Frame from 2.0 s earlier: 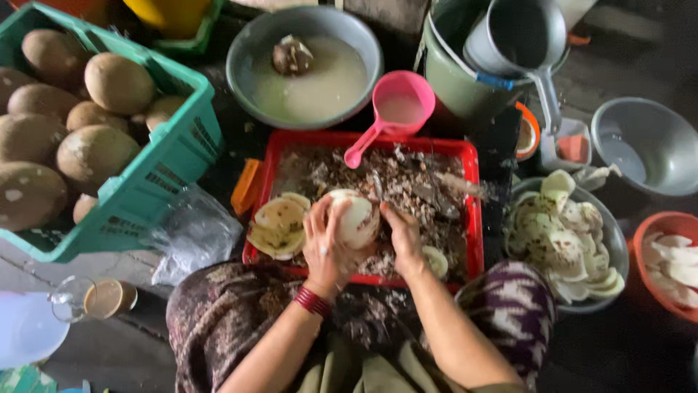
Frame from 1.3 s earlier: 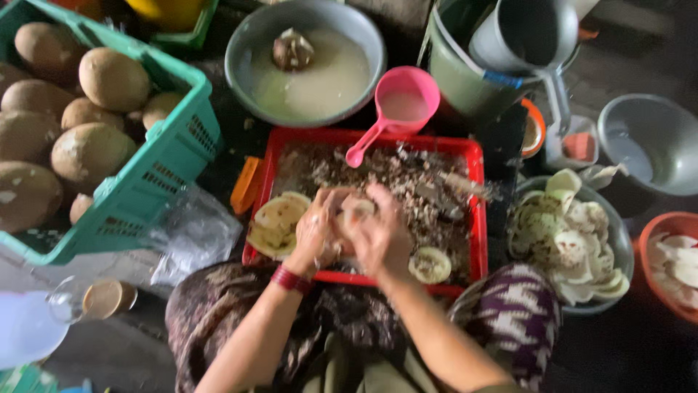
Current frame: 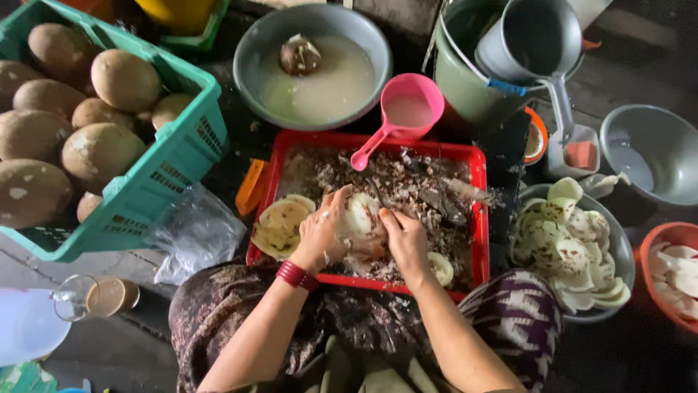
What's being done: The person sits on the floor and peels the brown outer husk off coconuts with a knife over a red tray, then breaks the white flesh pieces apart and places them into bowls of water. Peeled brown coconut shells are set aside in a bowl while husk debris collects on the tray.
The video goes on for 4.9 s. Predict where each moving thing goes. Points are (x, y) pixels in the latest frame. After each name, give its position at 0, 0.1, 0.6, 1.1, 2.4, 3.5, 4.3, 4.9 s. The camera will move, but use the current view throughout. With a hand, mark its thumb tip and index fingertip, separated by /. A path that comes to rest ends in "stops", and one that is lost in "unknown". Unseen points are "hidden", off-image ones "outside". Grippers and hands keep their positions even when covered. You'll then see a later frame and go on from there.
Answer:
dark-bladed knife: (377, 195) (347, 214) (385, 192) (374, 199) (375, 184) (372, 188) (340, 219) (348, 222)
left hand: (357, 236)/(350, 189) (367, 234)/(351, 199) (376, 260)/(351, 197) (373, 249)/(363, 202) (370, 243)/(362, 201) (367, 254)/(365, 206) (366, 235)/(357, 192) (363, 239)/(355, 190)
right hand: (381, 211)/(378, 217) (366, 224)/(367, 214) (396, 211)/(387, 208) (377, 207)/(373, 213) (378, 200)/(367, 199) (377, 214)/(372, 210) (363, 235)/(365, 217) (365, 226)/(365, 212)

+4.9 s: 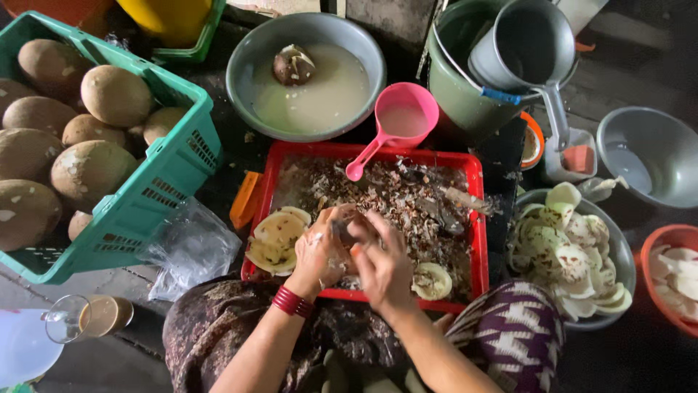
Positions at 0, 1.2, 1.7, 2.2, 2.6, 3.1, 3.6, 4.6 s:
peeled coconut: (347, 240) (357, 243) (347, 237) (352, 242) (355, 242) (351, 244) (351, 235) (362, 241)
dark-bladed knife: (345, 234) (371, 215) (329, 232) (366, 207) (361, 200) (373, 208) (376, 204) (380, 197)
left hand: (360, 250)/(351, 201) (367, 257)/(352, 211) (366, 268)/(349, 210) (366, 278)/(354, 219) (367, 275)/(353, 216) (363, 275)/(346, 218) (364, 264)/(328, 206) (369, 254)/(372, 210)
right hand: (362, 238)/(362, 224) (372, 230)/(368, 223) (358, 235)/(359, 227) (377, 218)/(365, 220) (371, 220)/(363, 215) (375, 212)/(365, 220) (381, 211)/(366, 219) (389, 209)/(378, 204)

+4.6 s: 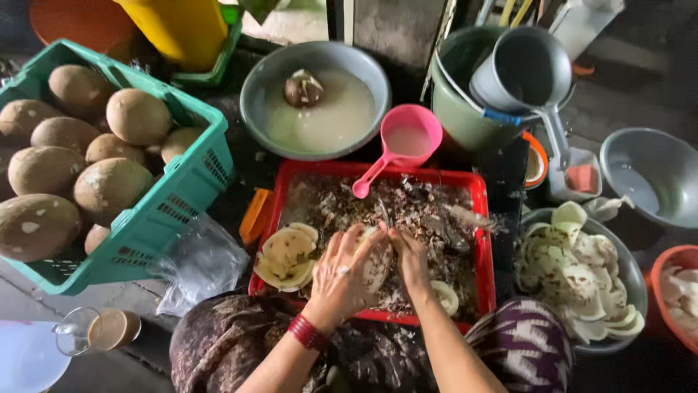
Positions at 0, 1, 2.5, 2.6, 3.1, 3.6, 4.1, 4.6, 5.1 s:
dark-bladed knife: (385, 215) (348, 236) (383, 221) (380, 222) (381, 223) (382, 224) (382, 223) (382, 221) (381, 217)
left hand: (374, 271)/(378, 227) (372, 273)/(365, 228) (372, 283)/(369, 226) (374, 285)/(358, 224) (372, 254)/(362, 224) (377, 282)/(343, 221) (377, 266)/(360, 237) (376, 294)/(341, 235) (373, 291)/(347, 230)
right hand: (395, 227)/(384, 222) (376, 240)/(378, 229) (397, 234)/(385, 237) (387, 242)/(382, 243) (371, 242)/(372, 225) (390, 235)/(379, 238) (370, 245)/(373, 247) (396, 233)/(383, 234) (388, 231)/(374, 230)

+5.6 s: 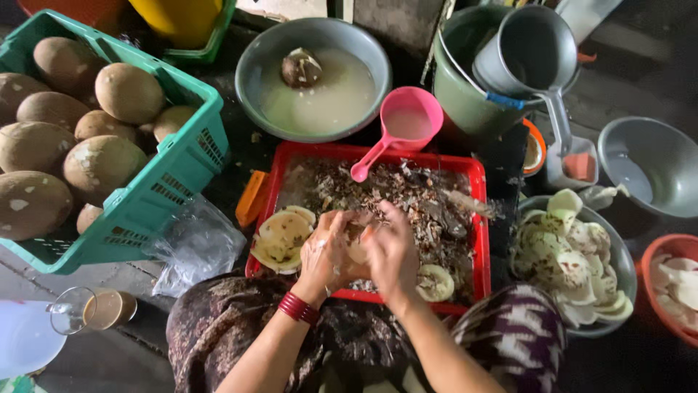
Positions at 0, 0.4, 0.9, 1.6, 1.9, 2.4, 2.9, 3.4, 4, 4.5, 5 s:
dark-bladed knife: (359, 215) (340, 227) (364, 197) (368, 198) (370, 199) (346, 226) (361, 194) (378, 209) (384, 211) (385, 207) hidden
left hand: (372, 267)/(353, 215) (376, 266)/(355, 213) (361, 251)/(361, 217) (373, 257)/(357, 211) (375, 262)/(362, 214) (376, 263)/(358, 208) (372, 271)/(361, 211) (367, 276)/(338, 216) (372, 279)/(353, 214) (362, 276)/(344, 223) (359, 264)/(324, 208)
right hand: (372, 223)/(369, 216) (366, 225)/(371, 213) (379, 215)/(372, 218) (374, 230)/(372, 220) (372, 220)/(364, 224) (373, 227)/(374, 224) (371, 224)/(367, 226) (388, 223)/(378, 217) (390, 219)/(388, 217) (398, 222)/(386, 222) (392, 231)/(373, 231)

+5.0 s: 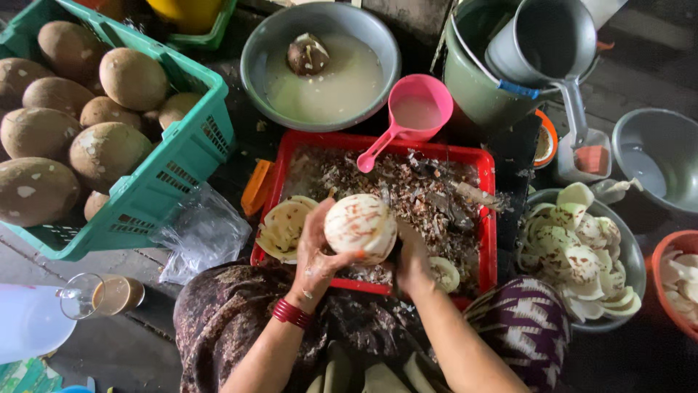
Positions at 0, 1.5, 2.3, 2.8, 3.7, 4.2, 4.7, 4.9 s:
peeled coconut: (360, 228) (329, 218) (326, 212) (339, 221) (363, 224) (367, 231) (360, 222) (363, 223)
dark-bladed knife: hidden (367, 267) (353, 248) (396, 200) hidden hidden hidden hidden
left hand: (364, 255)/(329, 198) (289, 209)/(323, 196) (288, 210)/(314, 195) (300, 211)/(327, 198) (361, 259)/(354, 194) (371, 265)/(375, 224) (349, 263)/(352, 227) (344, 268)/(350, 230)
right hand: (397, 222)/(378, 222) (372, 284)/(368, 275) (355, 244)/(366, 239) (402, 237)/(423, 198) (383, 236)/(355, 197) (371, 252)/(368, 204) (387, 232)/(358, 191) (388, 236)/(362, 191)

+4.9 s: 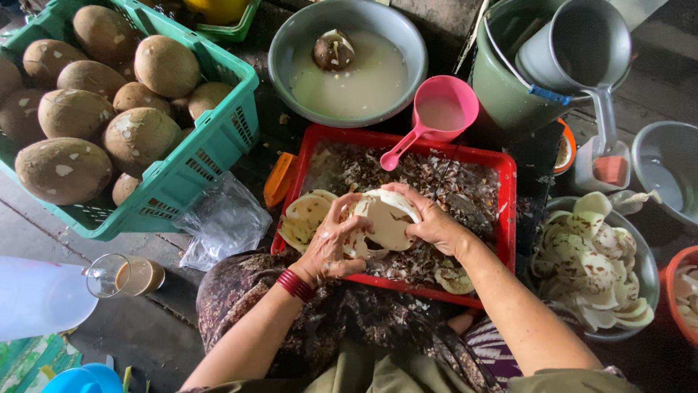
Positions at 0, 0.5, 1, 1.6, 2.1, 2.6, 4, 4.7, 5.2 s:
peeled coconut: (381, 221) (386, 223) (373, 229) (381, 221) (398, 224) (392, 214) (358, 112) (360, 123) (353, 81)
white coconut flesh piece: hidden (422, 214) (393, 222) (393, 207) (414, 214) (419, 199) (363, 93) (463, 115) (447, 99)
left hand: (360, 264)/(368, 226) (356, 252)/(350, 209) (370, 257)/(353, 224) (366, 252)/(344, 211) (347, 219)/(345, 192) (383, 240)/(365, 203) (354, 117)/(358, 102) (351, 128)/(342, 95) (343, 88)/(333, 64)
right hand: (404, 235)/(381, 189) (427, 222)/(426, 214) (376, 256)/(412, 203) (409, 207)/(411, 180) (424, 213)/(422, 182) (412, 212)/(437, 190) (373, 85)/(365, 63) (438, 135)/(446, 126) (458, 107)/(464, 97)

